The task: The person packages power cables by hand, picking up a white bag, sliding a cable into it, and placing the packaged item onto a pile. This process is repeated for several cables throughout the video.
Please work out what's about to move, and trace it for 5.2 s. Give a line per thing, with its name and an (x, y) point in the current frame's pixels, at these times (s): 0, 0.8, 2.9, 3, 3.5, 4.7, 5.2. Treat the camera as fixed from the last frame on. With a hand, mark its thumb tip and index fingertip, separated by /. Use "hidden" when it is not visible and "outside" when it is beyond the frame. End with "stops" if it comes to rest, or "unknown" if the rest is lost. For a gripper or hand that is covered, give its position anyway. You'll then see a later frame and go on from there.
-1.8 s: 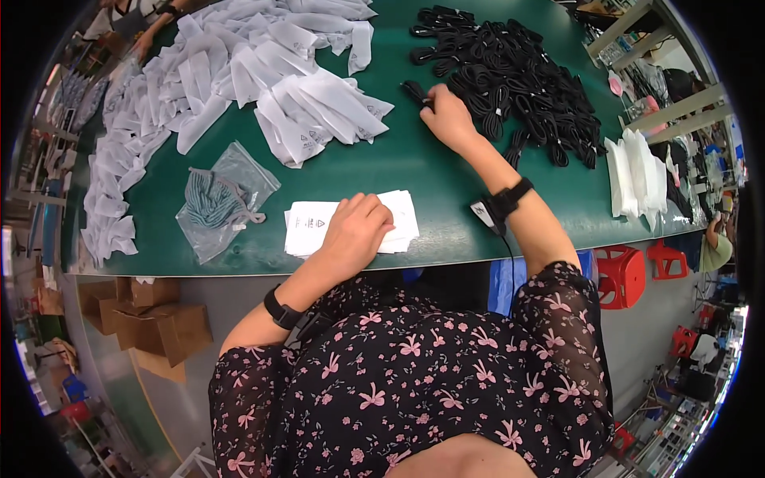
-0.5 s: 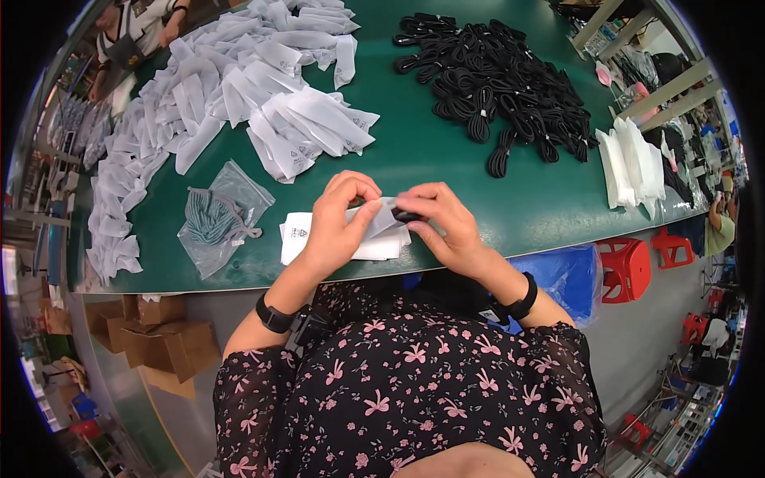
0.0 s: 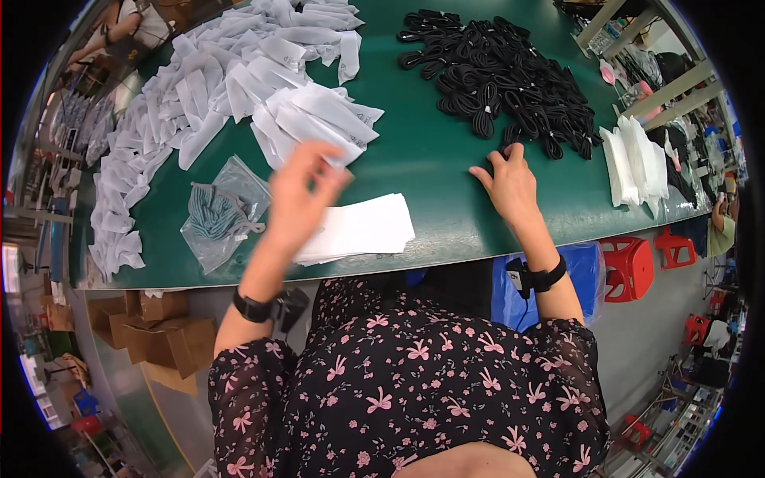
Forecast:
black coiled cable: (509, 143) (437, 213) (411, 243) (413, 240) (371, 192) hidden hidden
white translucent bag: (353, 227) (346, 228) (331, 214) (332, 201) (368, 195) hidden hidden
bunch of bagged cables: (311, 122) (311, 122) (311, 122) (311, 122) (311, 122) (308, 78) (286, 61)
bunch of black coiled cables: (482, 96) (482, 96) (482, 96) (482, 96) (482, 96) (475, 96) (473, 136)
left hand: (341, 173)/(335, 155) (379, 228)/(374, 224) (366, 227)/(364, 224) (373, 228)/(372, 227) (363, 177)/(360, 178) (323, 120)/(336, 91) (298, 100)/(308, 73)
right hand: (484, 166)/(493, 150) (452, 225)/(452, 206) (422, 233)/(410, 241) (418, 236)/(406, 242) (398, 201)/(395, 172) (452, 109)/(457, 73) (459, 150)/(462, 117)

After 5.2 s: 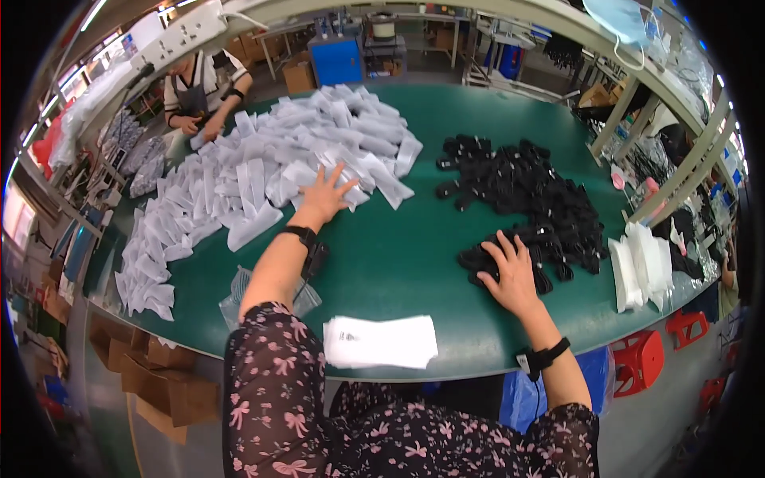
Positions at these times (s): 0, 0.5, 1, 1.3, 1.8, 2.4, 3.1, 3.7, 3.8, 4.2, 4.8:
black coiled cable: hidden (505, 243) (464, 291) (439, 334) (447, 331) (433, 342) (418, 316) hidden hidden hidden hidden
black coiled cable: hidden hidden hidden (487, 277) (487, 277) (487, 277) (487, 277) (494, 264) (498, 262) (467, 327) (452, 335)
white translucent bag: (380, 341) (380, 341) (379, 332) (380, 330) (379, 331) (379, 330) (405, 324) (364, 229) stops
bunch of black coiled cables: (496, 259) (507, 266) (512, 275) stops
left hand: (344, 205)/(357, 181) (405, 341)/(405, 330) (408, 332)/(403, 329) (402, 324)/(399, 323) (398, 330)/(398, 327) (402, 331)/(400, 329) (413, 305)/(410, 304) (409, 334)/(409, 322) (415, 342)/(416, 334) (415, 334)/(412, 331) (411, 330)/(409, 326)
right hand: (483, 271)/(488, 241) (489, 242)/(502, 236) (479, 303)/(480, 287) (461, 346)/(456, 335) (460, 334)/(451, 325) (454, 353)/(445, 340) (422, 329)/(435, 303) (499, 277)/(505, 265) (497, 280)/(504, 272) (475, 337)/(480, 333) (465, 349)/(473, 341)

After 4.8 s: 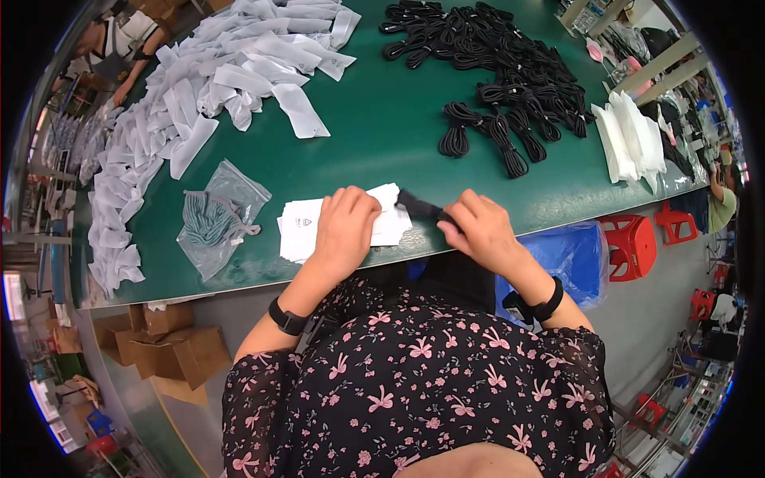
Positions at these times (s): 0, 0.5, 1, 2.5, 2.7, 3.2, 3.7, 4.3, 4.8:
black coiled cable: (427, 210) (421, 214) (429, 232) hidden hidden hidden hidden hidden hidden
black coiled cable: (473, 118) (473, 118) (473, 118) (473, 118) (473, 118) (478, 115) (432, 144) (421, 204) (423, 223)
white translucent bag: (301, 111) (301, 111) (301, 111) (301, 111) (313, 139) hidden hidden hidden hidden
white translucent bag: (342, 221) (341, 220) (342, 191) (297, 103) (300, 112) hidden hidden hidden hidden
white translucent bag: hidden hidden hidden (346, 220) (346, 220) (346, 220) (344, 222) (344, 221) (346, 200)
left hand: (378, 212)/(374, 207) (375, 215)/(371, 211) (384, 223)/(385, 220) (287, 85)/(289, 90) (286, 90)/(284, 95) (274, 61)/(265, 53) (392, 223)/(389, 213) (382, 214)/(377, 212) (390, 223)/(389, 219)
right hand: (445, 226)/(452, 215) (439, 229)/(447, 218) (425, 231)/(429, 234) (413, 164)/(408, 161) (420, 174)/(417, 172) (480, 121)/(475, 103) (436, 157)/(431, 128) (430, 218)/(424, 191) (413, 227)/(412, 219)

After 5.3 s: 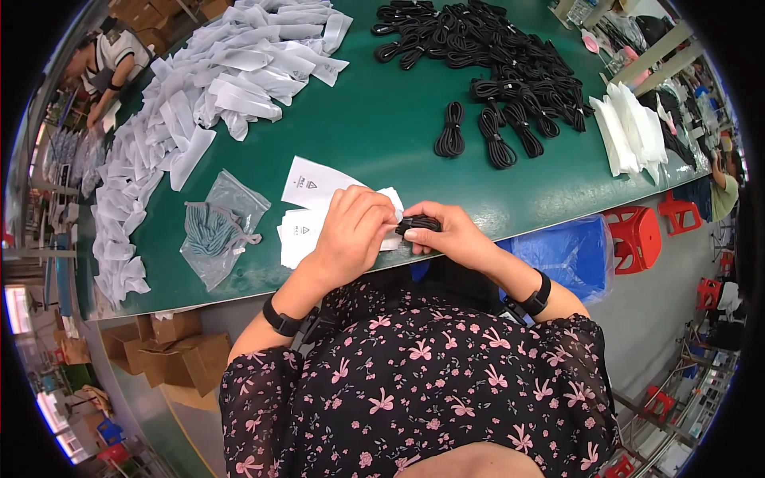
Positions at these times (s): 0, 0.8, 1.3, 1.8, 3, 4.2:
black coiled cable: (417, 225) (385, 209) hidden hidden hidden hidden
black coiled cable: (449, 130) (449, 130) (450, 125) (422, 189) (416, 220) hidden
white translucent bag: (335, 194) (387, 197) (250, 107) (234, 148) stops
white translucent bag: hidden hidden (342, 228) (342, 228) (339, 198) (311, 123)
left hand: (387, 227)/(387, 221) (373, 157)/(379, 163) (257, 104)/(246, 92) (374, 222)/(369, 217) (386, 228)/(383, 224) (267, 98)/(273, 92)
right hand: (406, 232)/(400, 225) (399, 198)/(401, 177) (442, 147)/(446, 124) (435, 204)/(428, 172) (411, 223)/(416, 217) (469, 142)/(476, 128)

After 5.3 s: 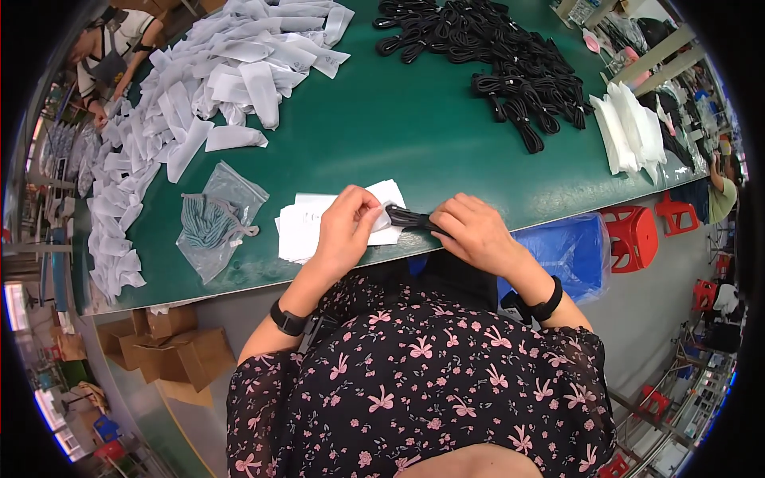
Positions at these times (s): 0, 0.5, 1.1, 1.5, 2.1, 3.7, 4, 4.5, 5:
black coiled cable: (415, 219) (420, 216) (360, 162) hidden hidden hidden hidden hidden hidden
black coiled cable: (526, 129) (526, 129) (526, 129) (519, 126) (412, 211) (359, 118) (345, 129) (375, 125) hidden
white translucent bag: (341, 213) (357, 201) (349, 146) (271, 127) stops
white translucent bag: hidden hidden (347, 219) (347, 219) (342, 218) (353, 116) (344, 128) (374, 117) (299, 85)
left hand: (376, 212)/(372, 210) (385, 209)/(382, 206) (309, 118)/(314, 114) (370, 217)/(369, 200) (371, 212)/(366, 212) (340, 103)/(346, 105) (344, 93)/(349, 93) (381, 136)/(367, 98) (383, 239)/(385, 213)
right hand: (438, 230)/(440, 219) (413, 217)/(422, 195) (420, 162)/(425, 134) (521, 143)/(528, 130) (448, 230)/(439, 217) (392, 106)/(396, 95) (363, 135)/(365, 117) (373, 89)/(396, 91) (483, 109)/(488, 90)

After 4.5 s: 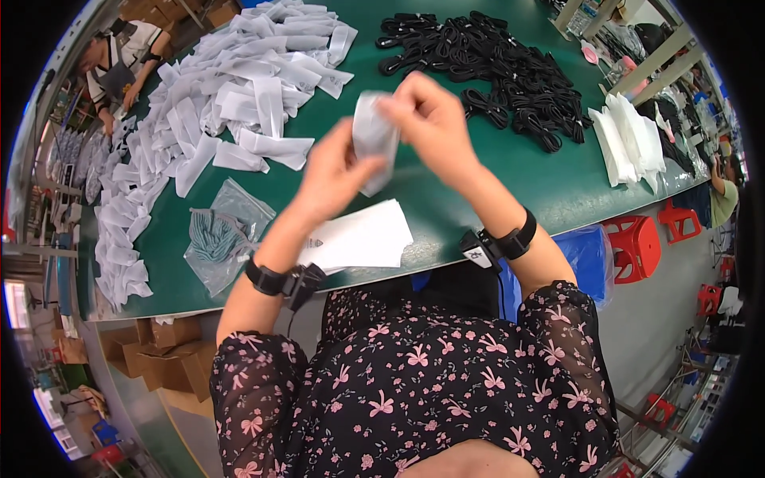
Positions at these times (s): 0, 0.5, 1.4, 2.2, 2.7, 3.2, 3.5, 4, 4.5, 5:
black coiled cable: (486, 106) (481, 103) (417, 209) (416, 217) (384, 210) hidden hidden hidden hidden hidden
black coiled cable: (464, 114) (464, 114) (464, 114) (464, 114) (464, 114) (472, 114) (453, 146) (416, 213) (423, 226) hidden
white translucent bag: (374, 141) (303, 109) (303, 109) (303, 109) (303, 109) (303, 109) (303, 109) (303, 109) (303, 109) hidden
white translucent bag: (355, 237) (355, 237) (347, 236) (368, 227) (378, 215) (325, 114) stops
white translucent bag: hidden hidden hidden hidden hidden (358, 234) (347, 238) (348, 236) (350, 224) (324, 149)
left hand: (382, 157)/(368, 120) (384, 257)/(386, 232) (375, 227)/(372, 225) (383, 212)/(375, 211) (387, 188)/(381, 189) (356, 198)/(351, 179) (382, 237)/(378, 229) (372, 222)/(368, 222) (390, 229)/(388, 231) (278, 121)/(288, 110)
right hand: (373, 113)/(396, 114) (482, 127)/(486, 108) (439, 227)/(423, 196) (413, 223)/(420, 199) (405, 196)/(412, 175) (473, 124)/(470, 104) (459, 147)/(457, 136) (417, 227)/(413, 206) (416, 236)/(408, 214) (462, 155)/(464, 136)

